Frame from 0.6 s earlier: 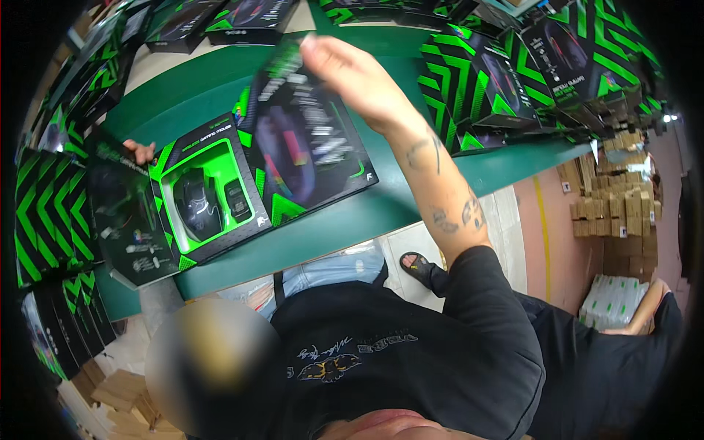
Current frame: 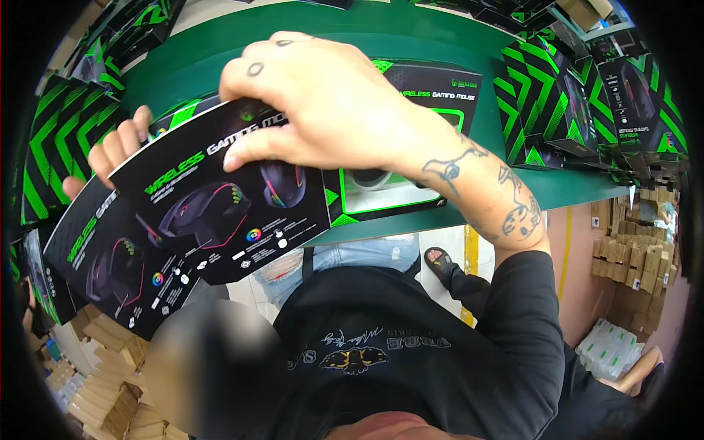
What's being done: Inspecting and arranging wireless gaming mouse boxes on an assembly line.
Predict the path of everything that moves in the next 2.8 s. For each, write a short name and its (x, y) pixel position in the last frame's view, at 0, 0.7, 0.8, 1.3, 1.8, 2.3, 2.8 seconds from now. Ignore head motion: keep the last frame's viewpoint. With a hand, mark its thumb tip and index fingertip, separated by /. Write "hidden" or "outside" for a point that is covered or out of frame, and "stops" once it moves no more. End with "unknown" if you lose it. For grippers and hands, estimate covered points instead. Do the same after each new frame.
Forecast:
black and green gaming mouse box: (165, 137) (228, 166) (210, 170) (222, 144) outside outside outside
black and green gaming mouse box: (401, 143) (383, 150) (383, 150) (351, 116) outside outside outside
left hand: (67, 189)/(108, 192) (65, 180)/(120, 178) (123, 117)/(168, 91) (217, 185)/(172, 135) (207, 19)/(185, 1) (391, 8)/outside outside
right hand: (236, 161)/(240, 97) (515, 84)/(484, 61) (468, 168)/(457, 91) (387, 186)/(393, 124) (312, 19)/outside outside (507, 9)/(509, 29)

